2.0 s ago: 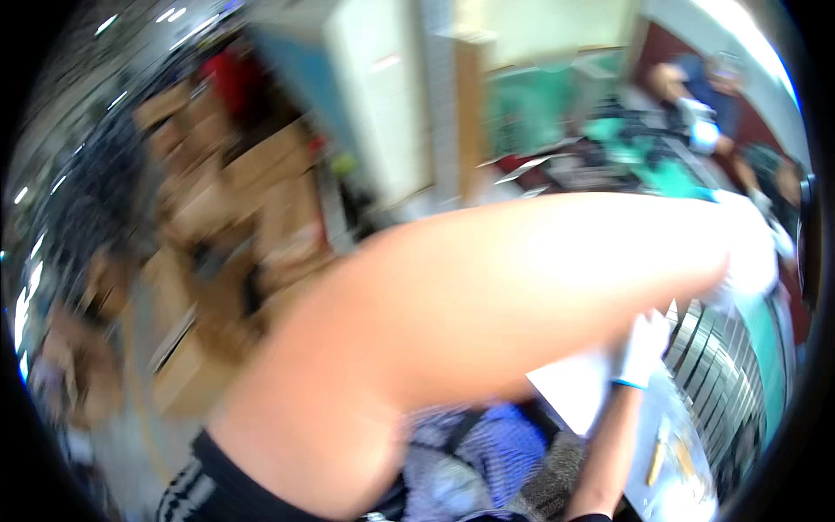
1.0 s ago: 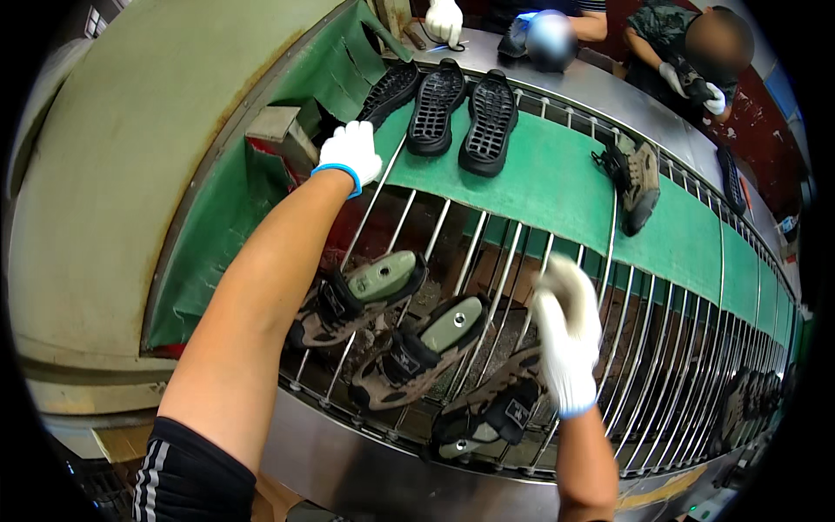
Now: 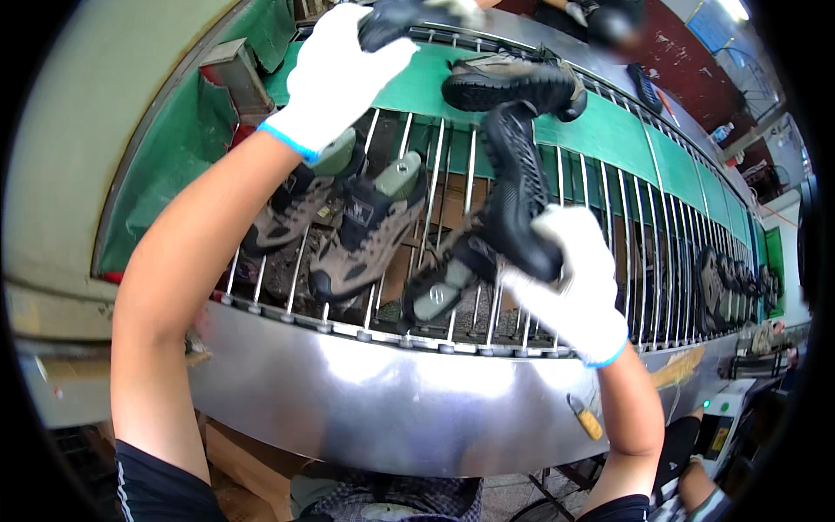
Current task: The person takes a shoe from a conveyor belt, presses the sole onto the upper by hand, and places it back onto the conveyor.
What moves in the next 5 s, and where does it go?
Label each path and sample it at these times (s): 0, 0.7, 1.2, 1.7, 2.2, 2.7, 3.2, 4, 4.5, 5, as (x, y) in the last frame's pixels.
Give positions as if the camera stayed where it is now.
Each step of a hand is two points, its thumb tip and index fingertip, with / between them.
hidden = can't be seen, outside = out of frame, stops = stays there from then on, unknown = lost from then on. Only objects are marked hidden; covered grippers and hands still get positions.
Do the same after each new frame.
black rubber sole: (519, 189) (374, 395) (374, 395) (368, 380) (374, 487) (402, 475) (397, 482) (398, 490) (398, 492) (410, 463)
black rubber sole: (391, 22) (237, 386) stops
brown and black shoe upper: (450, 274) (450, 274) (489, 256) (504, 438) (464, 481) (431, 494) (431, 492) (430, 497) (429, 497) (415, 518)
left hand: (410, 50)/(373, 22) (258, 428)/(226, 420) (312, 469)/(295, 463) (368, 331)/(361, 286) (371, 484)/(382, 470) (442, 472)/(439, 469) (455, 483)/(446, 483) (454, 497)/(448, 489) (450, 504)/(444, 494) (400, 506)/(412, 499)
right hand: (508, 275)/(536, 226) (427, 337)/(468, 294) (494, 275)/(499, 245) (504, 444)/(485, 483) (507, 481)/(441, 470) (465, 502)/(414, 479) (468, 491)/(417, 474) (466, 496)/(420, 472) (460, 500)/(422, 474) (449, 513)/(418, 479)

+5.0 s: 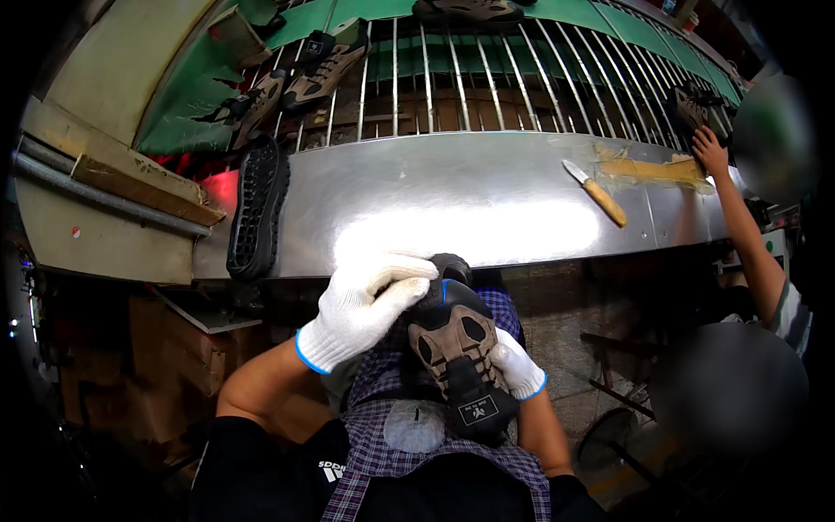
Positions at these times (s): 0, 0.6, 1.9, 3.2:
black rubber sole: (437, 284) (422, 305) (481, 325) (469, 314)
brown and black shoe upper: (457, 355) (450, 364) (504, 357) (502, 350)
left hand: (418, 288)/(431, 276) (383, 325)/(408, 297) (494, 289)/(526, 261) (479, 365)/(471, 254)
right hand: (497, 347)/(458, 328) (482, 358)/(438, 339) (534, 343)/(487, 339) unknown

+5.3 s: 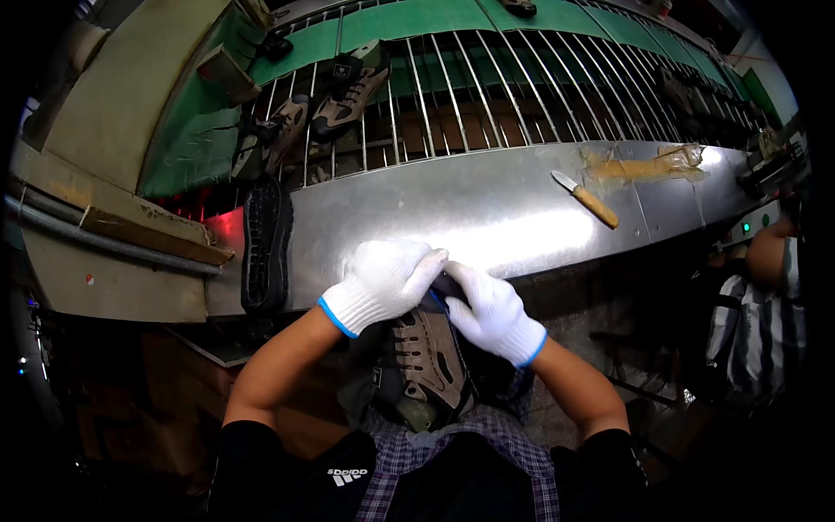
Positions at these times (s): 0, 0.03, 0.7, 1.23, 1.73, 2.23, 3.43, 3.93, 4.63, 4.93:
black rubber sole: (446, 287) (447, 287) (442, 293) (430, 297) (409, 308) (417, 289) (487, 385) (499, 374) (516, 374) (518, 375)
brown and black shoe upper: (424, 359) (425, 359) (420, 358) (415, 365) (412, 385) (406, 347) (472, 319) (478, 321) (494, 327) (499, 329)
left hand: (437, 258)/(430, 268) (437, 256)/(430, 267) (424, 242)/(418, 263) (389, 239)/(408, 249) (359, 236)/(394, 229) (354, 337)/(373, 272) (476, 406)/(475, 358) (480, 397)/(453, 373) (479, 390)/(450, 367) (483, 393)/(447, 350)
right hand: (455, 302)/(449, 264) (453, 294)/(447, 261) (466, 351)/(445, 294) (414, 354)/(425, 263) (388, 349)/(373, 255) (506, 317)/(495, 267) (484, 406)/(494, 353) (491, 401)/(506, 351) (522, 392)/(536, 360) (534, 382)/(550, 353)

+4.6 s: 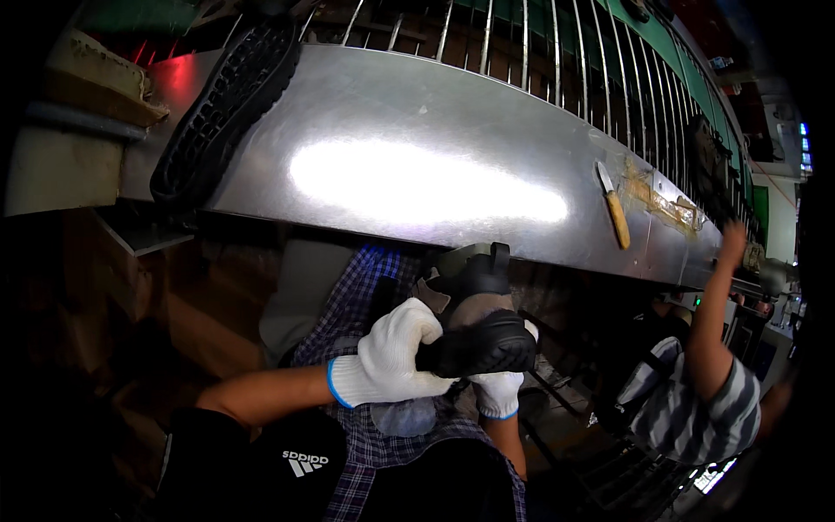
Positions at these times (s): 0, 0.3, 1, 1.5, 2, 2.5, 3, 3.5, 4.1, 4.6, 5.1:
black rubber sole: (479, 350) (482, 351) (382, 418) (399, 411) (646, 207) (680, 214) (567, 129) (539, 68) (545, 84) (523, 77) (413, 63)
brown and black shoe upper: (470, 290) (475, 294) (386, 358) (395, 357) (549, 227) (619, 212) (520, 81) (468, 56) (478, 73) (442, 79) (355, 86)
left hand: (451, 368)/(431, 339) (455, 374)/(430, 315) (398, 293)/(397, 331) (408, 307)/(414, 326) (573, 371)/(687, 283) (579, 283)/(654, 178) (532, 118)/outside (464, 35)/outside (482, 28)/outside (418, 26)/outside (291, 19)/outside
right hand: (465, 359)/(491, 333) (481, 354)/(507, 331) (391, 420)/(415, 399) (400, 407)/(436, 344) (627, 176)/(600, 143) (676, 136)/(638, 92) outside outside (567, 14)/outside (500, 54)/outside (440, 177)/(457, 130)

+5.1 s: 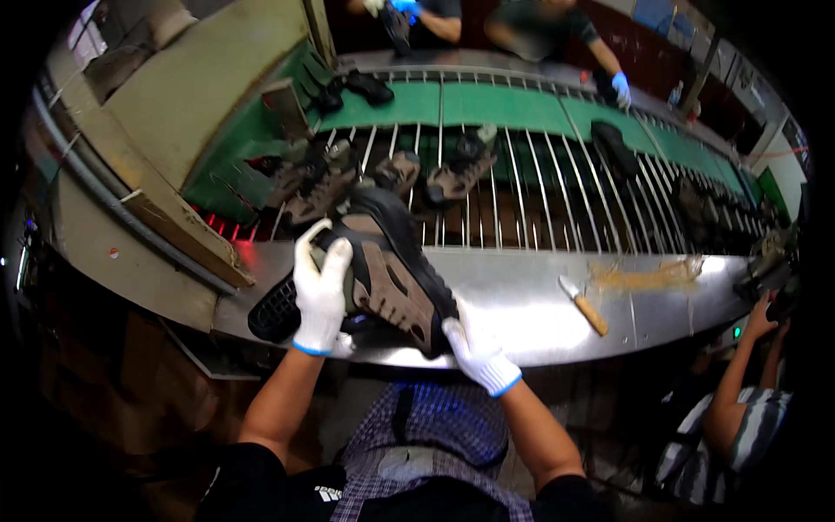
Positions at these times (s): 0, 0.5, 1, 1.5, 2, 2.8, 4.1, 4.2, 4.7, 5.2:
black rubber sole: (415, 258) (552, 313) (532, 374) (488, 394) (480, 415) (479, 400) (585, 187) stops
brown and black shoe upper: (385, 277) (515, 361) (490, 403) (444, 402) (438, 405) (433, 405) (579, 168) stops
brown and black shoe upper: (461, 166) (461, 166) (461, 166) (461, 166) (461, 166) (461, 166) (463, 170) (470, 175) (408, 383) (472, 392)
left hand: (345, 245)/(328, 221) (513, 416)/(500, 354) (499, 459)/(526, 439) (419, 478)/(443, 477) (413, 482)/(438, 477) (418, 474)/(436, 471) (374, 332)/(369, 321) (376, 332)/(369, 317) (437, 402)/(399, 333) (354, 290)/(344, 258)
right hand: (448, 324)/(455, 291) (560, 369)/(587, 309) (574, 427)/(587, 387) (478, 446)/(495, 418) (474, 375)/(477, 385) (461, 417)/(483, 409) (483, 163)/(494, 151) (495, 173)/(505, 162) (492, 414)/(502, 404) (499, 388)/(467, 382)

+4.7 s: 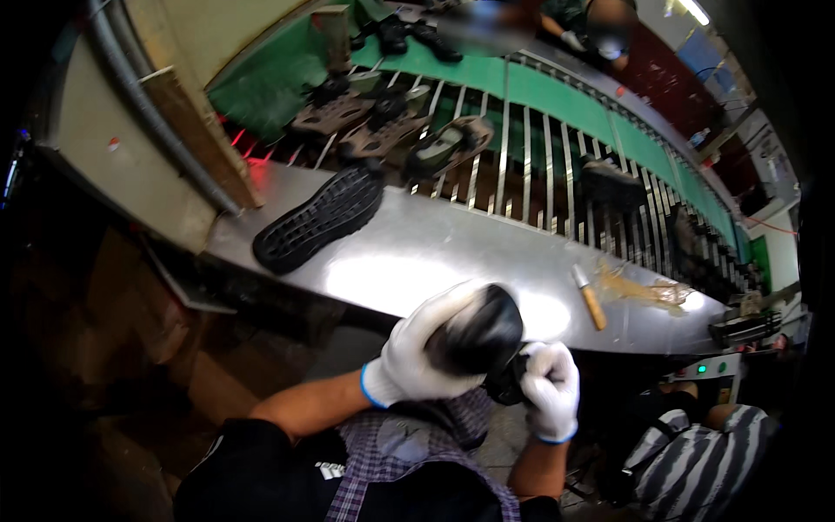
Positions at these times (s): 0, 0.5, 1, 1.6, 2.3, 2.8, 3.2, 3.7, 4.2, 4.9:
black rubber sole: (320, 218) (320, 218) (347, 277) (424, 316) (456, 329) (454, 337) (450, 339) (444, 321) (432, 338) (472, 358)
brown and black shoe upper: (480, 337) (481, 361) (502, 372) (465, 389) (455, 398) (456, 401) (451, 406) (450, 393) (437, 407) (480, 409)
left hand: (481, 362)/(466, 283) (402, 232)/(396, 196) (348, 228)/(339, 178) (467, 302)/(471, 293) (492, 322)/(483, 330) (492, 328)/(483, 337) (488, 332)/(480, 340) (444, 317)/(457, 302) (406, 350)/(430, 337) (488, 344)/(513, 335)
right hand: (525, 381)/(536, 372) (500, 362)/(467, 351) (504, 369)/(480, 358) (487, 382)/(439, 379) (463, 388)/(431, 384) (463, 389)/(433, 385) (465, 393)/(440, 382) (455, 399)/(430, 376) (459, 410)/(421, 381) (488, 416)/(431, 409)

